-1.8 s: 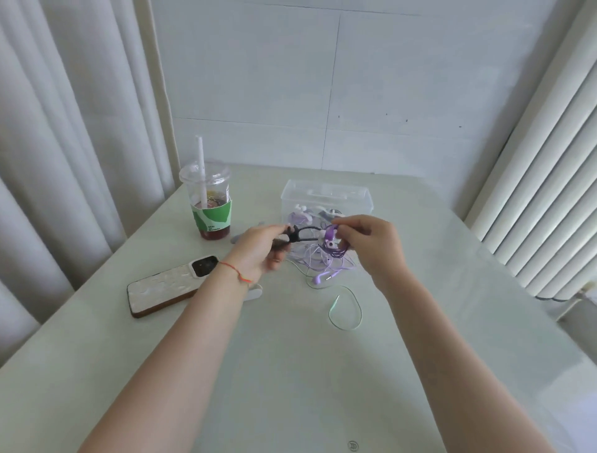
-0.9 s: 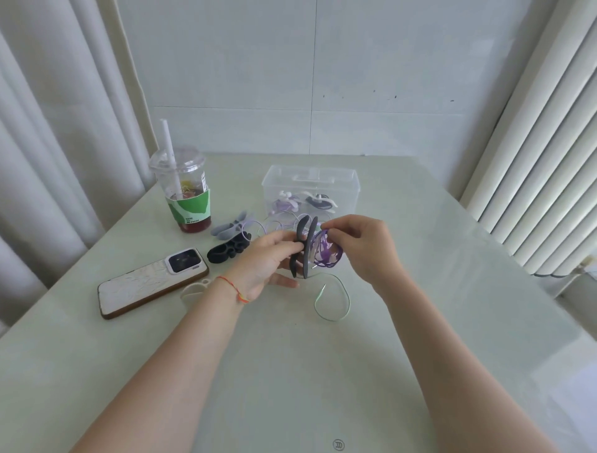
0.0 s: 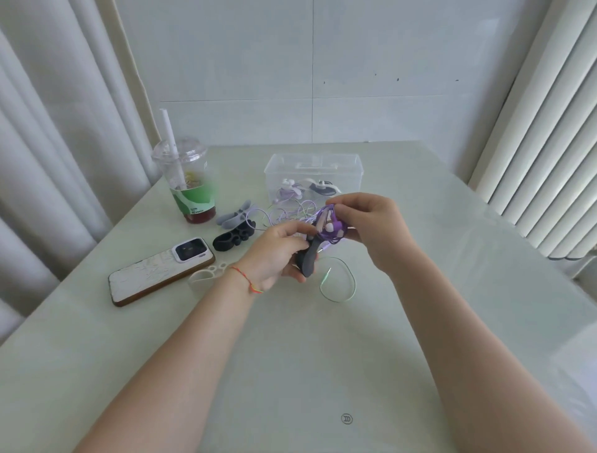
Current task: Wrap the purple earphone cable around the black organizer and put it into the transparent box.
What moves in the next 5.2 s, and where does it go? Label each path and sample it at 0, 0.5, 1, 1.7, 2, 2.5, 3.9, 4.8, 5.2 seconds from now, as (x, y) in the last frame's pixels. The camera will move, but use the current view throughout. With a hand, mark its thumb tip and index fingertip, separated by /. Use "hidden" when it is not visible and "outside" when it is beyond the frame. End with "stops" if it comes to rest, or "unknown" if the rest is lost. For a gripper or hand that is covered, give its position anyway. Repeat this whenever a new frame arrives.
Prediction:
dark purple earphones: (329, 225) (340, 225) (336, 228) (333, 222) (337, 219) (343, 217) (324, 226) (325, 232) (323, 232)
black cable organizer: (309, 252) (327, 250) (329, 251) (341, 247) (344, 244) (343, 242) (321, 247) (318, 239) (316, 238)
left hand: (306, 246)/(320, 236) (328, 261)/(344, 242) (337, 268)/(342, 250) (356, 247)/(350, 238) (358, 238)/(349, 232) (354, 241)/(349, 239) (327, 239)/(328, 241) (327, 210)/(335, 229) (318, 217)/(330, 219)
right hand: (339, 212)/(330, 207) (348, 218)/(338, 215) (344, 220)/(334, 217) (339, 219)/(332, 215) (349, 216)/(338, 212) (359, 209)/(347, 203) (332, 211)/(321, 206) stops

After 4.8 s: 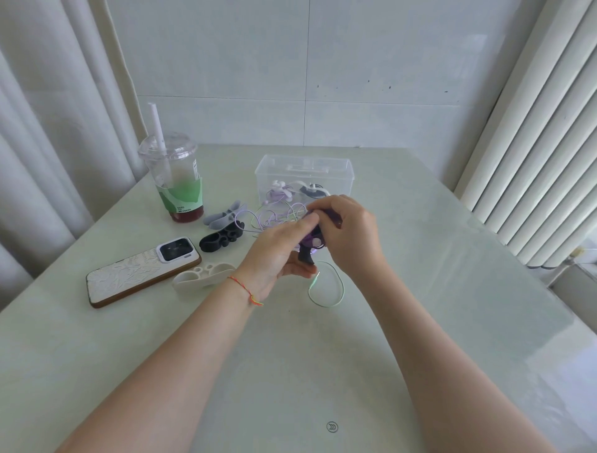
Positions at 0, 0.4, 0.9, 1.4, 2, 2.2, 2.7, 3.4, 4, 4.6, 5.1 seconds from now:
dark purple earphones: (315, 235) (313, 236) (312, 235) (308, 233) (308, 241) (308, 239) (308, 233) (310, 233) (306, 229) stops
black cable organizer: (308, 243) (306, 241) (305, 241) (303, 242) (302, 248) (302, 246) (303, 238) (311, 228) (306, 227) stops
left hand: (318, 214)/(325, 233) (309, 220)/(321, 223) (313, 233)/(320, 230) (312, 234)/(311, 240) (311, 242)/(312, 245) (310, 240)/(313, 241) (310, 235)/(311, 234) (304, 230)/(312, 226) (292, 221)/(305, 212) (286, 217)/(303, 208) (289, 211)/(305, 213)
right hand: (322, 216)/(309, 212) (322, 214)/(310, 210) (321, 217)/(307, 208) (321, 211)/(311, 212) (320, 223)/(311, 223) (322, 223)/(310, 219) (322, 219)/(315, 215) (323, 220)/(317, 220) (319, 217)/(311, 216) (319, 217)/(310, 210) (328, 215)/(326, 211)

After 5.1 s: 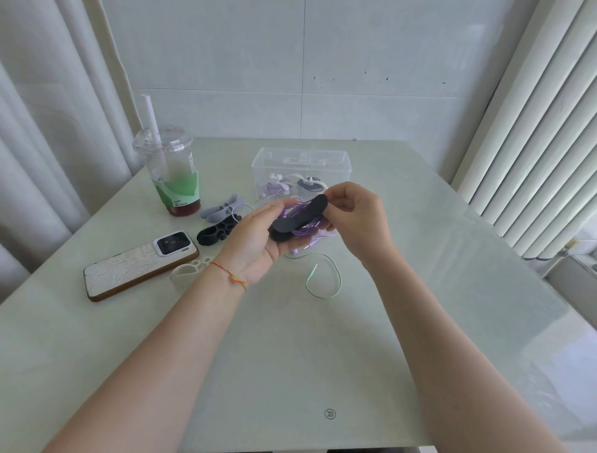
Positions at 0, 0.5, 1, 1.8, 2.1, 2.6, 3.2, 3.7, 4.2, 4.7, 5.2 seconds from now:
dark purple earphones: (302, 219) (292, 212) (310, 234) (314, 219) (315, 215) (289, 200) (315, 150) (318, 176) stops
black cable organizer: (298, 218) (295, 204) (304, 227) (312, 209) (311, 206) (288, 186) (311, 132) (310, 163) stops
light purple earphones: (296, 245) (296, 245) (296, 245) (296, 245) (296, 245) (296, 245) (296, 245) (296, 245) (278, 212) (287, 175) (291, 177)
left hand: (286, 204)/(302, 206) (283, 213)/(291, 199) (295, 214)/(305, 213) (281, 216)/(289, 210) (294, 221)/(300, 222) (271, 185)/(270, 180) (260, 157)/(265, 146) (266, 167)/(270, 167) (270, 203)/(277, 204) (278, 178)/(271, 191) (279, 179)/(282, 187)
right hand: (325, 207)/(323, 203) (331, 218)/(321, 207) (315, 218)/(313, 214) (325, 200)/(325, 201) (324, 200)/(325, 199) (310, 201)/(302, 196) (331, 153)/(330, 158) (328, 160)/(333, 165) (290, 222)/(290, 213) (334, 149)/(330, 149) (331, 168)/(318, 156)

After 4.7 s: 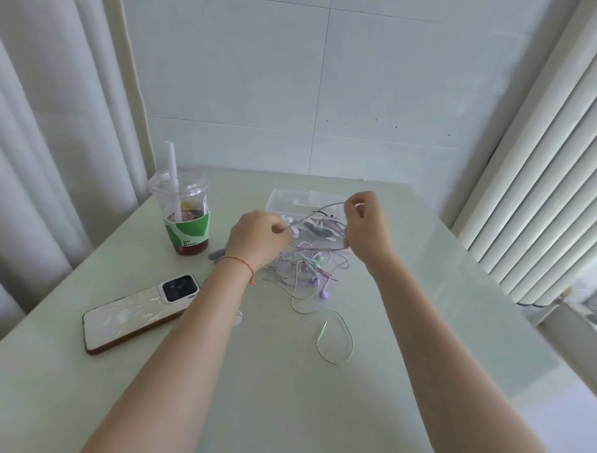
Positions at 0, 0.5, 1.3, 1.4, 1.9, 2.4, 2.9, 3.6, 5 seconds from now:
light purple earphones: (310, 241) (307, 247) (297, 235) (293, 244) (305, 241) (309, 221) (306, 239) (302, 221) (323, 215)
left hand: (293, 228)/(284, 239) (293, 229)/(296, 237) (280, 208)/(280, 212) (295, 221)/(298, 224) (320, 237)/(304, 248) (287, 198)/(302, 204) (314, 221)/(314, 219) (278, 206)/(282, 207) (311, 244)/(322, 209)
right hand: (350, 204)/(347, 205) (347, 222)/(334, 208) (388, 203)/(380, 191) (374, 202)/(370, 181) (316, 230)/(314, 231) (329, 229)/(328, 234) (323, 212)/(315, 193) (363, 224)/(346, 210) (350, 222)/(327, 211)

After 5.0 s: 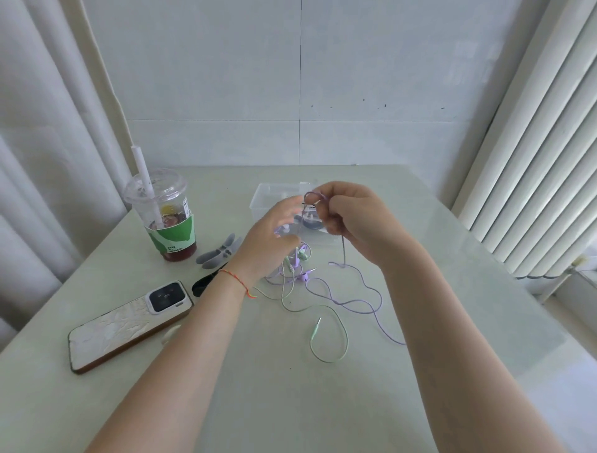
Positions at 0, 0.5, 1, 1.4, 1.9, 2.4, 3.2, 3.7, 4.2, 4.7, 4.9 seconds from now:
light purple earphones: (312, 206) (313, 192) (318, 189) (314, 197) (307, 207) (307, 230) (303, 226) (295, 214) (308, 207) (298, 218) (304, 213)
left hand: (297, 239)/(305, 201) (296, 260)/(299, 227) (286, 262)/(290, 227) (297, 237)/(310, 222) (264, 228)/(277, 224) (304, 214)/(321, 205) (302, 207)/(318, 239) (275, 214)/(279, 219) (286, 215)/(284, 234) (292, 213)/(293, 230) (293, 219)/(296, 235)
right hand: (333, 213)/(308, 204) (332, 185)/(317, 185) (333, 169)/(324, 174) (320, 189)/(310, 197) (341, 186)/(339, 197) (311, 221)/(310, 235) (306, 213)/(304, 225) (311, 219)/(318, 226) (350, 192)/(345, 207) (305, 213)/(294, 215) (338, 188)/(329, 191)

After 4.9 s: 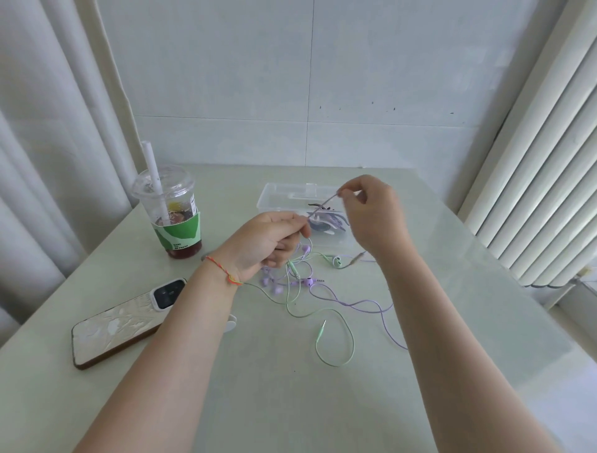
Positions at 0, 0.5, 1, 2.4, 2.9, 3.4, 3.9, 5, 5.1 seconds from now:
light purple earphones: (312, 214) (302, 226) (308, 234) (284, 225) (297, 242) (305, 248) (293, 222) (307, 255) (308, 255)
left hand: (301, 220)/(305, 236) (299, 220)/(301, 236) (318, 227)/(331, 244) (279, 194)/(291, 184) (298, 222)/(312, 228) (316, 225)/(333, 239) (286, 197)/(306, 192) (316, 237)/(332, 252) (317, 239)/(335, 251)
right hand: (348, 190)/(339, 193) (322, 214)/(301, 207) (335, 189)/(329, 195) (282, 254)/(283, 265) (315, 217)/(319, 225) (314, 207)/(313, 215) (298, 242)/(301, 260) (330, 211)/(321, 209) (331, 209)/(322, 208)

